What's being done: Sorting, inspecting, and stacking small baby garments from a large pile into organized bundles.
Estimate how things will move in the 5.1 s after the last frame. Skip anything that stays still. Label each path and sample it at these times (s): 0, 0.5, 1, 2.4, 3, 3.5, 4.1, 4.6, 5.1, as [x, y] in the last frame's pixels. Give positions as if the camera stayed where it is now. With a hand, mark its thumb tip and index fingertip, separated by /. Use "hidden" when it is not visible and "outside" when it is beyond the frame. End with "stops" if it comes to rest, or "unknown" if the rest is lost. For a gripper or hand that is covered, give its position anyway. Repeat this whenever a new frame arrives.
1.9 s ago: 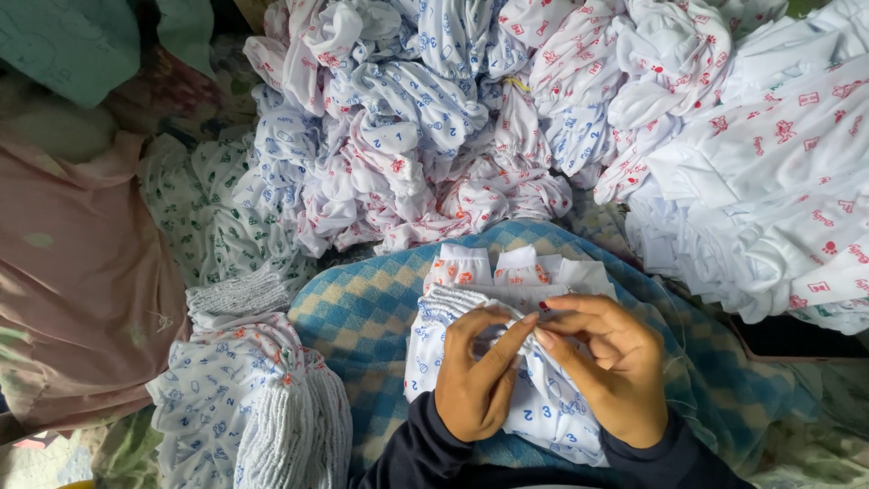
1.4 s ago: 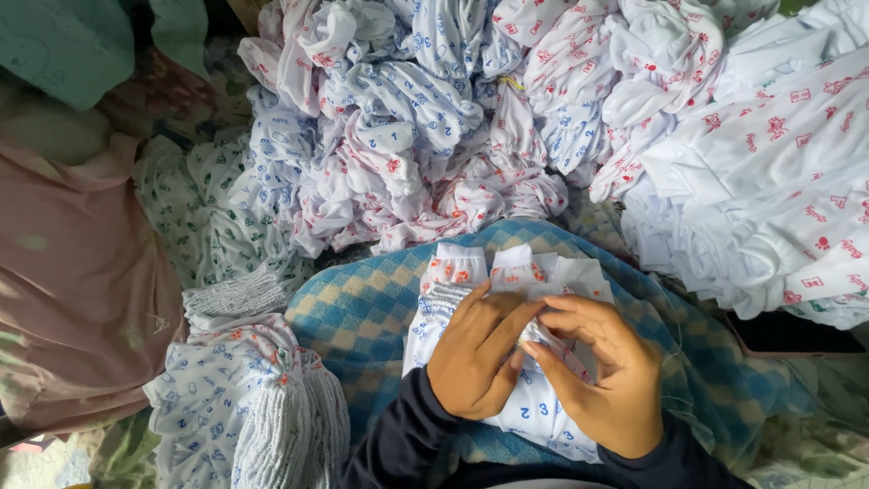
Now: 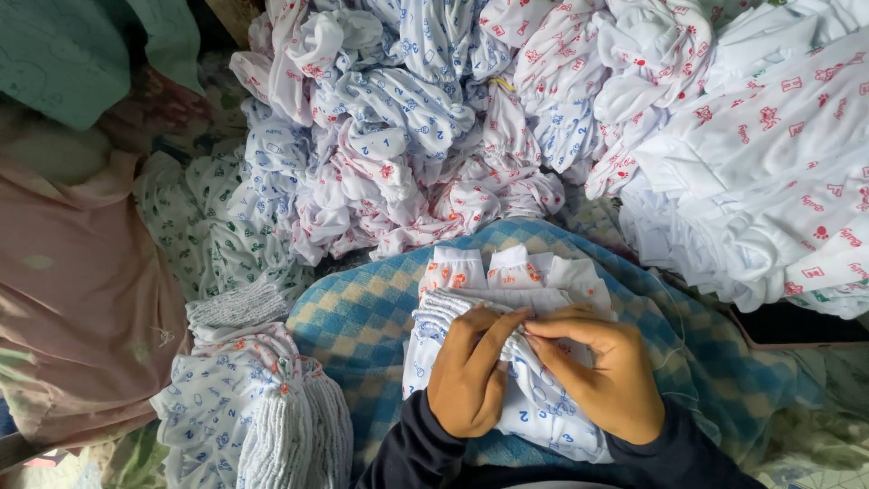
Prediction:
left hand: [499, 358]/[520, 312] [496, 355]/[523, 315] [493, 360]/[512, 311] [476, 372]/[511, 320] [487, 379]/[512, 321] [489, 374]/[521, 321] [486, 382]/[523, 329] [482, 386]/[519, 331] [490, 393]/[522, 328]
right hand: [533, 339]/[524, 330] [560, 312]/[564, 293] [547, 319]/[540, 309] [563, 310]/[556, 297] [543, 326]/[543, 323] [527, 340]/[519, 345] [554, 314]/[554, 297] [553, 331]/[551, 316] [531, 346]/[552, 274]

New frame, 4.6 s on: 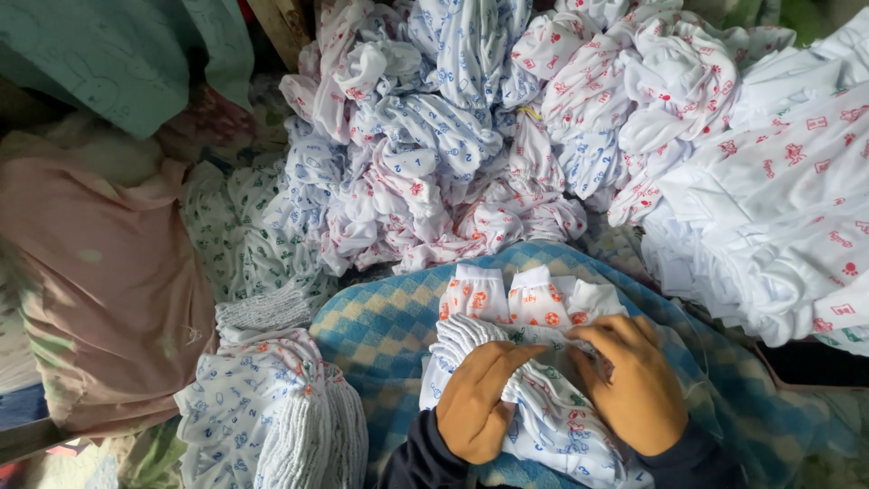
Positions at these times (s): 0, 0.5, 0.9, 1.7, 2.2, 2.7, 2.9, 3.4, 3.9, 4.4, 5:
left hand: [505, 397]/[541, 348] [513, 404]/[544, 345] [499, 397]/[539, 340] [502, 390]/[539, 348] [508, 394]/[541, 344] [518, 405]/[553, 349] [519, 400]/[553, 352] [506, 395]/[542, 343] [515, 417]/[552, 357] [502, 404]/[544, 349] [513, 407]/[551, 352]
right hand: [573, 354]/[571, 339] [552, 365]/[575, 295] [557, 351]/[553, 294] [573, 339]/[567, 329] [569, 347]/[561, 322] [566, 360]/[569, 313] [566, 363]/[576, 324] [576, 369]/[569, 341] [564, 369]/[572, 309] [561, 365]/[571, 299] [551, 384]/[571, 323]

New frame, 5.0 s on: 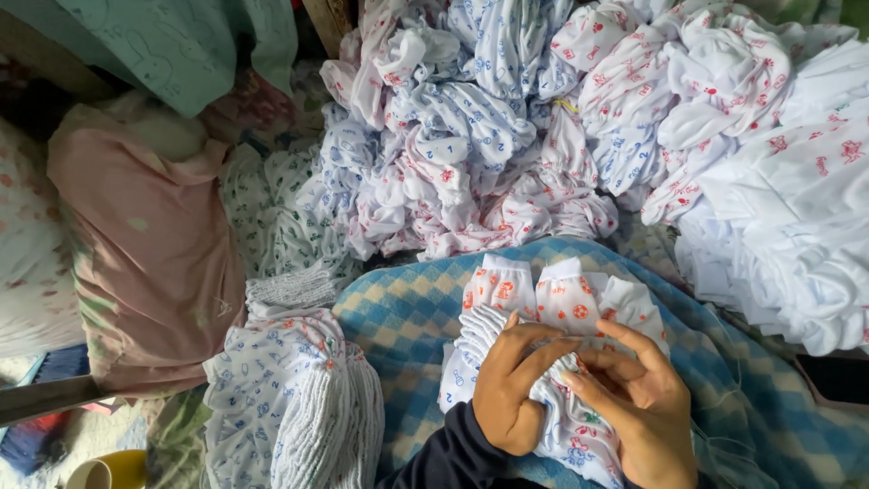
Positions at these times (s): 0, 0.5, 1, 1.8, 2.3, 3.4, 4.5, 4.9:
stack of printed white baby pants: [557, 369] [563, 372] [553, 377] [541, 364] [548, 359] [592, 367] [565, 365] [557, 363]
needle with white thread: hidden hidden hidden hidden hidden [708, 382] [623, 322] [665, 374]
left hand: [532, 393]/[574, 343] [520, 391]/[571, 351] [509, 410]/[562, 366] [502, 383]/[541, 336] [515, 385]/[554, 332] [536, 371]/[578, 344] [511, 406]/[558, 356] [501, 409]/[550, 358]
right hand: [571, 379]/[596, 320] [619, 337]/[600, 321] [588, 369]/[580, 359] [564, 368]/[569, 330] [560, 354]/[569, 315] [710, 386]/[711, 381] [651, 340]/[644, 337] [671, 382]/[676, 365]

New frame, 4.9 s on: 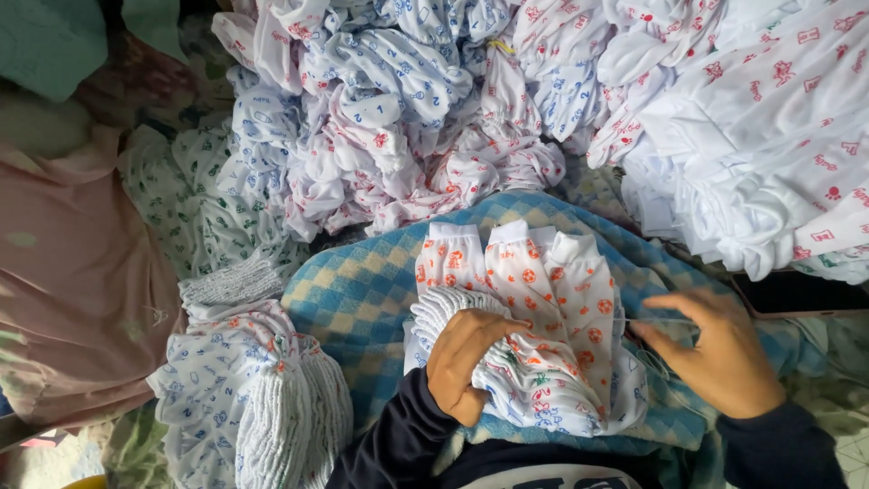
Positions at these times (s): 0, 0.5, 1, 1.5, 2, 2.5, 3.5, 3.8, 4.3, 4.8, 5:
stack of printed white baby pants: [530, 337] [522, 332] stops
needle with white thread: [631, 321] [601, 315] [533, 388] [528, 381] [533, 366] [529, 358] [525, 362] [525, 366] [524, 354] [531, 338] [523, 337]
left hand: [476, 397]/[521, 329] [494, 363]/[509, 298] [509, 336]/[516, 264] [511, 338]/[517, 266] [516, 341]/[526, 284] [517, 344]/[522, 281] [514, 341]/[517, 277] [511, 341]/[520, 278] [509, 344]/[525, 285] [516, 346]/[530, 294] [506, 344]/[522, 295]
right hand: [638, 328]/[641, 310] [604, 326]/[599, 318] [536, 396]/[549, 417] [531, 392]/[541, 418] [534, 380]/[542, 407] [529, 369]/[533, 394] [538, 376]/[529, 364] [541, 388]/[529, 369] [535, 364]/[532, 354] [541, 346]/[538, 340] [529, 346]/[532, 298]

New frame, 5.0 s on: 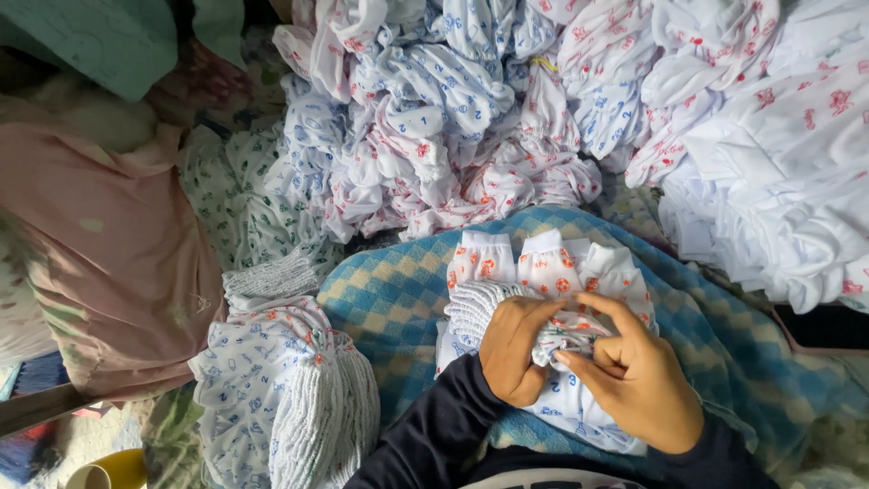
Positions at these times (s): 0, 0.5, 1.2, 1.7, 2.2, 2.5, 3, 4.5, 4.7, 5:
needle with white thread: [557, 348] [557, 333] [558, 313] [546, 318] [559, 321] [702, 340] [546, 324] hidden [685, 315] [592, 338]
left hand: [541, 353]/[559, 306] [549, 343]/[563, 310] [546, 350]/[563, 317] [529, 372]/[546, 326] [517, 369]/[538, 330] [517, 374]/[536, 332] [533, 365]/[543, 321] [537, 364]/[556, 341] stops
right hand: [563, 357]/[568, 309] [571, 334]/[562, 330] [566, 350]/[564, 337] [551, 313]/[549, 318] [593, 306]/[595, 304] [687, 271]/[684, 274] [548, 325]/[559, 339] unknown

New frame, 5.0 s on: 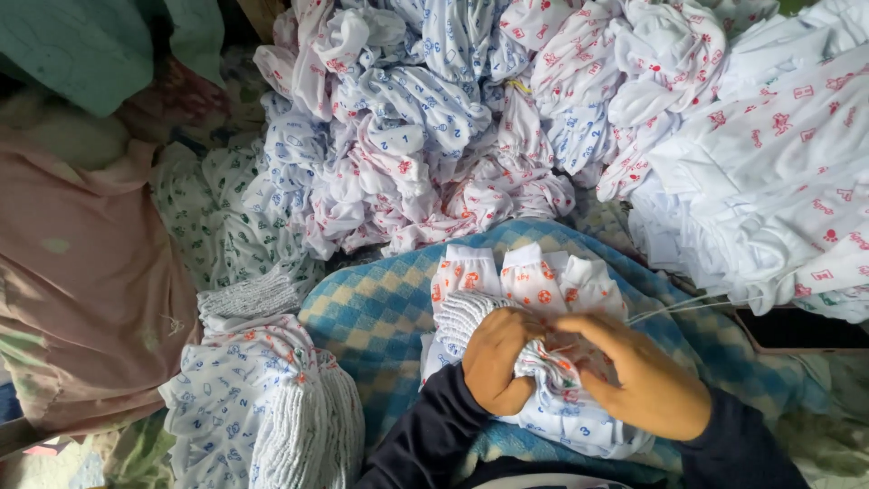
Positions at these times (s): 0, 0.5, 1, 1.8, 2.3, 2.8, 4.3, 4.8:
stack of printed white baby pants: [540, 353] [536, 355] [534, 351] [539, 351] [541, 350] [544, 353] [550, 349] [560, 352]
needle with white thread: [577, 342] [550, 332] [551, 336] [573, 345] [556, 321] [562, 307] hidden hidden
left hand: [528, 365]/[545, 339] [529, 372]/[541, 342] [541, 372]/[547, 338] [525, 361]/[529, 341] [537, 346]/[534, 323] [526, 354]/[528, 333] [520, 347]/[524, 329] [529, 353]/[532, 333]
right hand: [585, 371]/[552, 325] [564, 310]/[550, 312] [557, 352]/[611, 360] [576, 357]/[587, 364] [568, 320]/[585, 330] [542, 323]/[550, 326] unknown

